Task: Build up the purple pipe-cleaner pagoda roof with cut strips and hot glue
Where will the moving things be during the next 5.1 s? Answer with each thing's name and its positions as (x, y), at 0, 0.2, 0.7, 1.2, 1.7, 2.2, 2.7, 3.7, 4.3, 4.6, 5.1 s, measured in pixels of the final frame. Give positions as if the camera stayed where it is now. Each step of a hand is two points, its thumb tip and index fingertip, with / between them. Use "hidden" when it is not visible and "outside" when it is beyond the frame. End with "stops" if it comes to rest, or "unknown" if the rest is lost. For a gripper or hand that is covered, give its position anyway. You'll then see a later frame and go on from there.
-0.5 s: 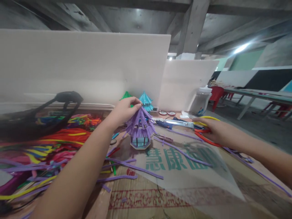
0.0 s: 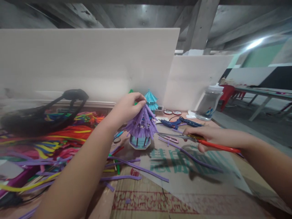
purple pipe-cleaner pagoda: (142, 127) (142, 128) (143, 128) (143, 128) (152, 127) (153, 127) (153, 128) (158, 130) stops
large scissors with red and yellow handles: (194, 134) (189, 137) (193, 147) (180, 155) stops
left hand: (145, 101)/(145, 103) (146, 103)/(147, 105) (143, 115)/(146, 111) (147, 104)/(146, 107) (156, 105)/(153, 108) (159, 106)/(156, 109) (159, 106)/(156, 109) (160, 120)/(163, 107) (159, 109)/(160, 108) (157, 107)/(156, 109) (158, 108)/(157, 110)

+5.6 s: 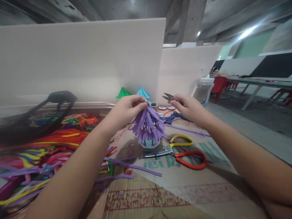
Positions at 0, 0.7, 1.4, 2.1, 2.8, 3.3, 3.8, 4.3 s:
small thread snips: (171, 99) (158, 113) (158, 113) (158, 114) (158, 114) (158, 116) (158, 116) (158, 118)
right hand: (170, 102)/(169, 104) (161, 114)/(158, 110) (160, 114)/(157, 111) (160, 115)/(156, 110) (161, 115)/(157, 111) (161, 117)/(157, 112) (160, 117)/(157, 112) (161, 118)/(157, 115)

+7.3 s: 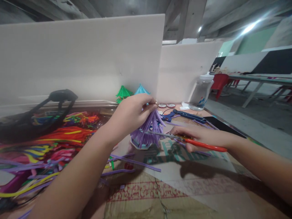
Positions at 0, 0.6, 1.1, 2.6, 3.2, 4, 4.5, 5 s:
purple pipe-cleaner pagoda: (147, 129) (148, 129) (147, 129) (140, 123) (139, 123) (141, 123) stops
large scissors with red and yellow handles: (182, 139) (181, 140) (181, 140) (167, 151) stops
left hand: (155, 106)/(155, 108) (155, 107)/(156, 109) (155, 107)/(155, 109) (140, 98)/(140, 103) (140, 99)/(140, 102) (144, 106)/(144, 100) (148, 114)/(147, 102) (143, 101)/(144, 101)
right hand: (183, 151)/(173, 141) (182, 151)/(173, 142) (185, 146)/(173, 144) (154, 127)/(158, 127) (145, 119)/(149, 117) (156, 110)/(156, 113) (154, 117)/(151, 112) (158, 114)/(154, 112)

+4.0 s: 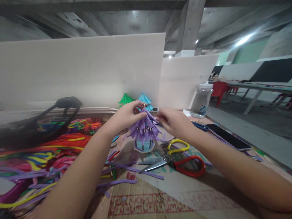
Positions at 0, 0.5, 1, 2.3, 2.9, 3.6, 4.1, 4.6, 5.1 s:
short purple pipe-cleaner strip: hidden hidden hidden (165, 105) (149, 121) (149, 123) (149, 123) (149, 123) hidden
left hand: (147, 114)/(147, 108) (150, 122)/(150, 110) (146, 109)/(146, 109) (145, 109)/(144, 110) (146, 108)/(145, 109) (148, 109)/(146, 111) (148, 109)/(147, 111) (149, 109)/(147, 111) (145, 107)/(144, 110)
right hand: (159, 118)/(159, 121) (156, 124)/(153, 119) (161, 122)/(156, 119) (168, 109)/(167, 110) (153, 130)/(158, 135) (153, 131)/(156, 135) (153, 131)/(156, 135) (152, 130)/(155, 134) (147, 136)/(150, 143)

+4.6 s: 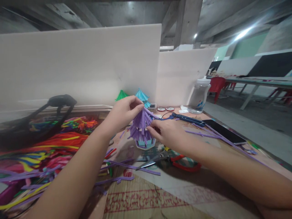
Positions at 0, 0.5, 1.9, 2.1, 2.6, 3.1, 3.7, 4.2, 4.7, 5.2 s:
right hand: (147, 127)/(152, 130) (142, 133)/(146, 139) (148, 125)/(148, 125) (149, 125)/(150, 128) (144, 124)/(150, 129) (145, 123)/(150, 129) (145, 123)/(151, 131) (145, 125)/(147, 125) (141, 127)/(140, 136) (143, 138)/(146, 142)

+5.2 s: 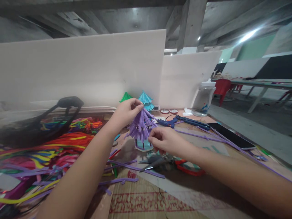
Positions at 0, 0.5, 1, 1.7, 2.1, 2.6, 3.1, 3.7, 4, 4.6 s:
left hand: (144, 106)/(143, 108) (148, 107)/(146, 111) (152, 115)/(149, 121) (153, 112)/(151, 117) (144, 102)/(142, 101) (147, 106)/(146, 108) stops
right hand: (148, 140)/(151, 144) (154, 127)/(157, 132) (154, 134)/(157, 138) (152, 129)/(158, 137) (152, 133)/(160, 141) (151, 134)/(158, 142) (150, 138)/(157, 146) (150, 136)/(156, 146) (149, 133)/(153, 143) (148, 137)/(149, 144)

